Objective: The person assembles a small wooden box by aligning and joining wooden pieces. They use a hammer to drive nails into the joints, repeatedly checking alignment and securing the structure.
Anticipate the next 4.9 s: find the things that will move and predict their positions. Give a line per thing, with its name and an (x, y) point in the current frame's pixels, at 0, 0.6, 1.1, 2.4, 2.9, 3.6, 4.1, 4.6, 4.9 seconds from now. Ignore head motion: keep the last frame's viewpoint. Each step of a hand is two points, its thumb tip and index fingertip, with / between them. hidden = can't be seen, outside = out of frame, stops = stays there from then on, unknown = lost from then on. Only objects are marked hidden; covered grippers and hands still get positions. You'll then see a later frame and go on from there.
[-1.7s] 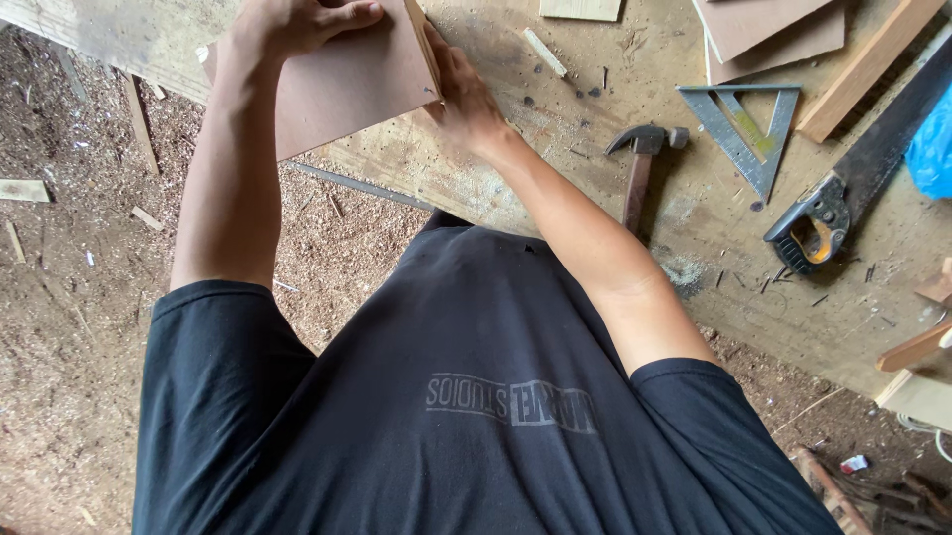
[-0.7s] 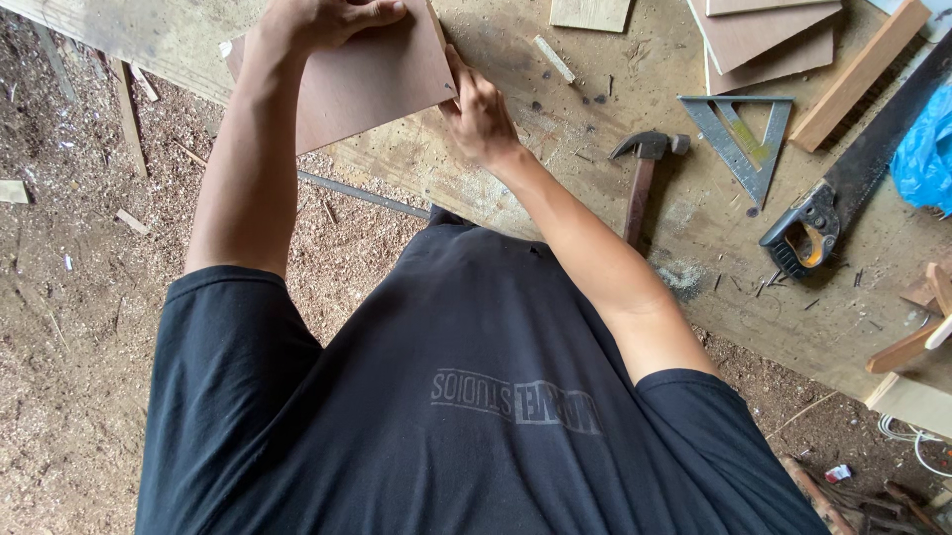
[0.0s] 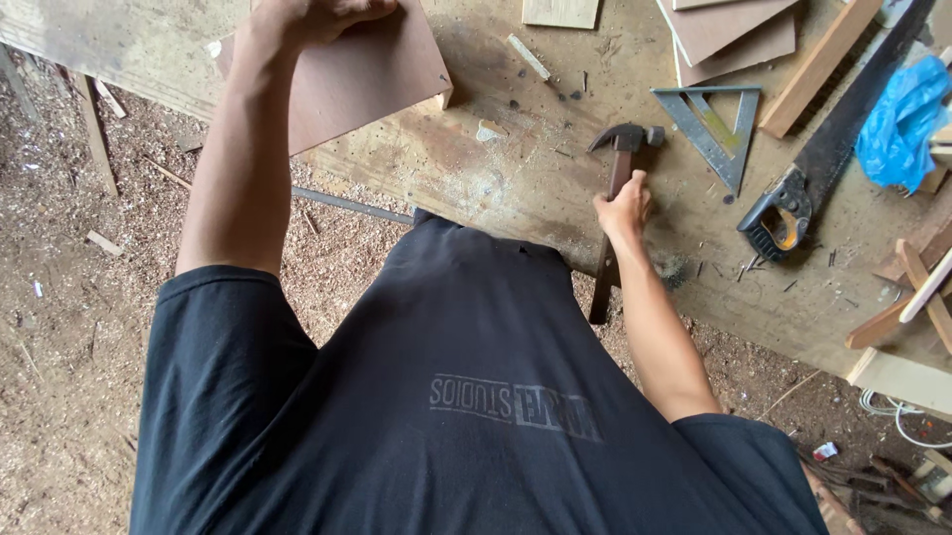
claw hammer with wooden handle: (617, 190) (567, 123) (473, 101) (407, 110) (406, 111) (412, 111) (411, 100) (429, 117) (385, 127)
left hand: (389, 29)/(350, 28) (386, 36)/(349, 36) (384, 35)/(348, 38) (382, 29)/(351, 35) (382, 27)/(351, 32) (381, 20)/(353, 27) (377, 17)/(351, 24) (379, 14)/(354, 16) (378, 16)/(345, 9)
right hand: (598, 196)/(626, 177) (561, 118)/(565, 101) (523, 119)/(532, 106) (488, 119)/(500, 98) (486, 126)/(493, 111) (481, 117)/(489, 102) (490, 121)/(493, 98) (483, 119)/(488, 114) (460, 132)/(465, 114)

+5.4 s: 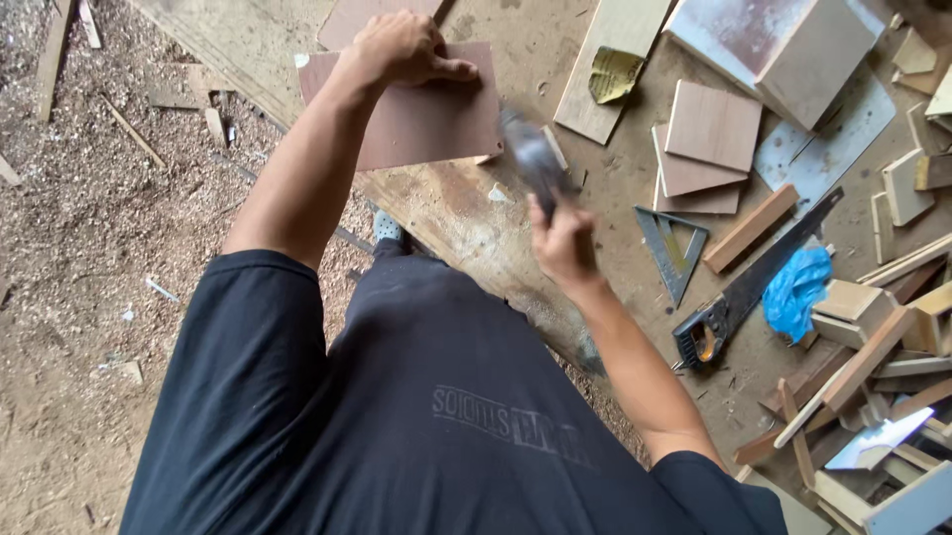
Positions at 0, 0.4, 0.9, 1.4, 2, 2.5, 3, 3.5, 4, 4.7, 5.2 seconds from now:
L-shaped plywood box assembly: (414, 111) (415, 115) (411, 136) (431, 147) (442, 158) (472, 139) (506, 159) (525, 139) (505, 126) (506, 125) (460, 132)
claw hammer with wooden handle: (541, 175) (535, 179) (588, 229) (576, 255) (594, 215) stops
left hand: (469, 79)/(436, 65) (472, 82)/(436, 72) (425, 102)/(378, 104) (422, 119)/(380, 119) (481, 165)/(448, 127) (490, 99)/(478, 74) (498, 140)/(495, 130) (500, 143)/(494, 128) (491, 146)/(472, 120) (460, 104)/(460, 108) (424, 103)/(449, 118)
right hand: (538, 184)/(546, 171) (536, 187)/(537, 186) (575, 228)/(583, 237) (554, 257)/(577, 257) (507, 179)/(513, 152) (515, 164)/(514, 178) (556, 150)/(529, 138) (564, 155)/(543, 147) (516, 161)/(552, 127) (497, 178)/(532, 152) (487, 204)/(486, 189)

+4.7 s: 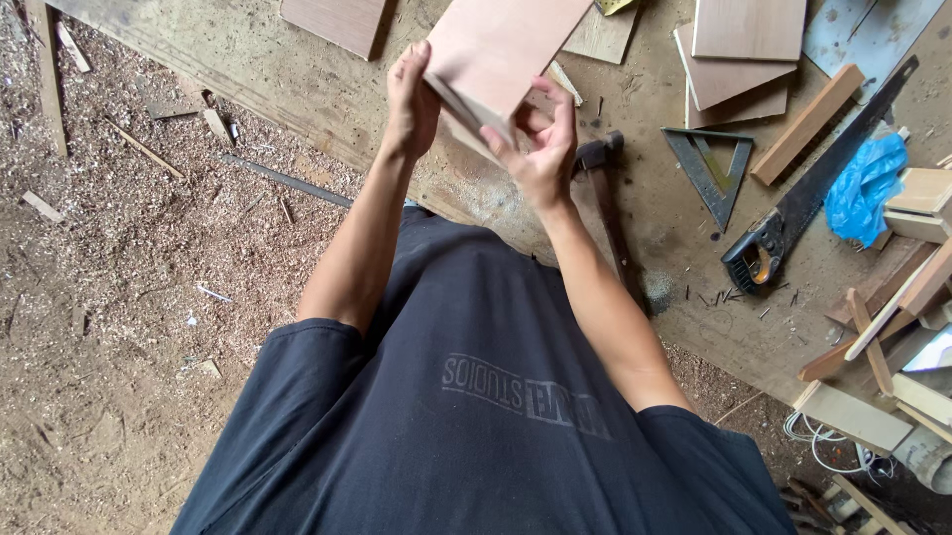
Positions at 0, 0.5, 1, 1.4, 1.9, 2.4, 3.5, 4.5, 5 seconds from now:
L-shaped plywood box assembly: (491, 62) (448, 81) (464, 92) (479, 59) (502, 60) (535, 91) (525, 47) (610, 105) (546, 116)
left hand: (435, 52)/(439, 55) (404, 59)/(434, 68) (408, 76)/(425, 78) (453, 75)/(420, 61) (469, 74)/(444, 56) (498, 76)/(481, 60) (512, 133)/(466, 79) (546, 73)/(555, 41) (490, 23)/(481, 15)
right hand: (491, 128)/(525, 87) (493, 155)/(488, 139) (490, 154)/(494, 148) (501, 127)/(504, 103) (517, 125)/(520, 123) (518, 145)/(520, 136) (617, 114)/(623, 110) (665, 25)/(662, 59) (602, 98)/(614, 132)

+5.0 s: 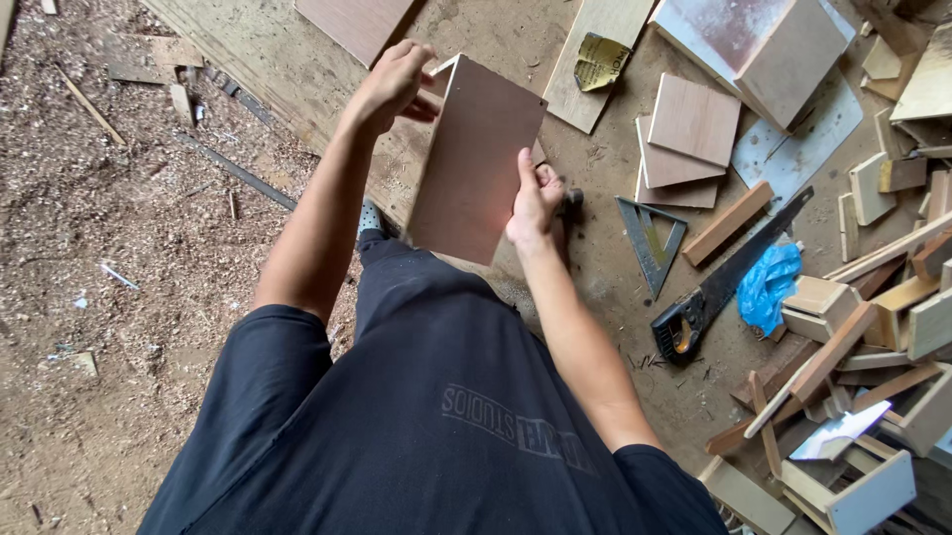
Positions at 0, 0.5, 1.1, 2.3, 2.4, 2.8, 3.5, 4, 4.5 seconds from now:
L-shaped plywood box assembly: (473, 156) (396, 141) (403, 163) (424, 104) (426, 104) (426, 102) (419, 100) (421, 91) (425, 95)
claw hammer with wooden handle: (562, 223) (562, 223) (562, 223) (562, 223) (562, 223) (562, 223) (562, 223) (527, 234) (526, 237)
small dark nail: hidden hidden (502, 182) (519, 89) (518, 78) (513, 80) hidden hidden hidden
left hand: (434, 60)/(430, 54) (468, 100)/(470, 77) (476, 169)/(484, 163) (505, 74)/(495, 71) (505, 75)/(507, 64) (500, 75)/(510, 67) (507, 83)/(504, 72) stops
right hand: (527, 153)/(535, 186) (485, 196)/(480, 221) (522, 195)/(504, 188) (529, 84)/(531, 76) (523, 80)/(525, 73) (521, 89)/(516, 81) (532, 131)/(533, 122) (502, 260)/(521, 242) (501, 254)/(515, 254)

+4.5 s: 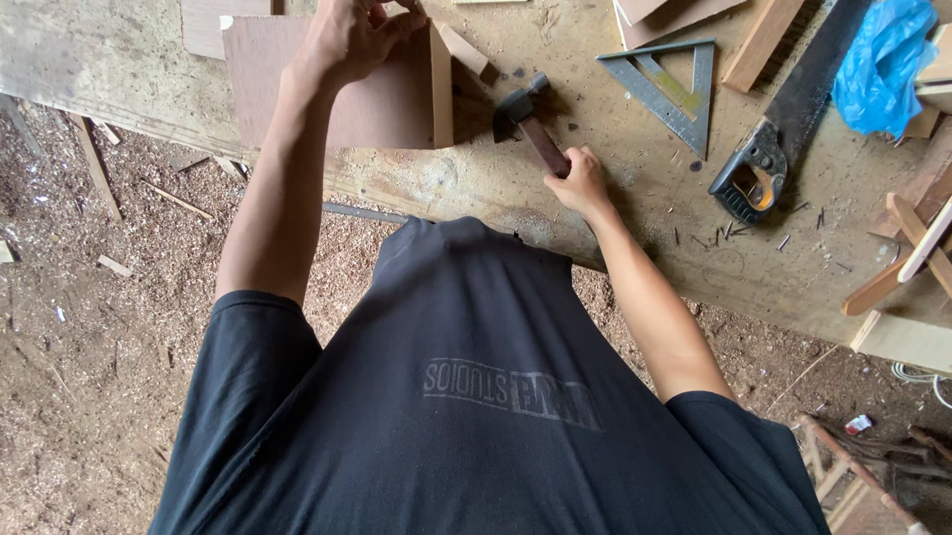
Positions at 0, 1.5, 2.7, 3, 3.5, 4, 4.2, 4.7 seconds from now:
claw hammer with wooden handle: (552, 156) (553, 159) (553, 159) (553, 159) (540, 152) (545, 150) (543, 137) (512, 119)
left hand: (419, 20)/(414, 7) (444, 29)/(439, 17) (438, 39)/(433, 28) (443, 39)/(436, 29) (447, 37)/(441, 26) (442, 34)/(439, 23) (439, 34)/(435, 23) (451, 45)/(449, 35)
right hand: (550, 178)/(565, 170) (489, 89)/(509, 54) (455, 75)/(454, 26) (442, 62)/(441, 23) (521, 153)/(547, 130) (543, 165)/(553, 163) (540, 146)/(536, 146) (525, 126)/(537, 140)

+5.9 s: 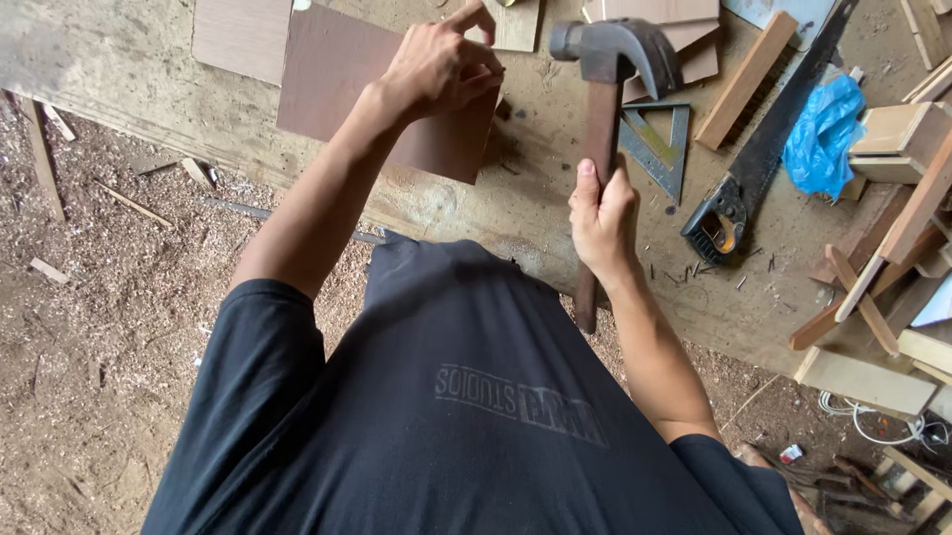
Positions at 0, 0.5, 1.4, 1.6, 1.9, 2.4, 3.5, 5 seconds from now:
claw hammer with wooden handle: (601, 137) (570, 149) (591, 138) (582, 149) (575, 156) (608, 142) (560, 175) (543, 92)
small dark nail: (495, 74) (500, 81) (508, 84) (508, 87) (508, 86) (513, 83) hidden hidden
left hand: (494, 75)/(492, 73) (498, 80)/(497, 78) (500, 87)/(498, 86) (500, 91)/(496, 89) (501, 90)/(494, 87) (503, 87)/(502, 82) (498, 88)/(499, 79) (470, 80)/(454, 26)
right hand: (581, 166)/(576, 180) (563, 162)/(565, 177) (571, 162)/(567, 183) (570, 167)/(571, 186) (566, 172)/(563, 186) (577, 174)/(570, 185) (557, 182)/(553, 196) (499, 109)/(530, 90)

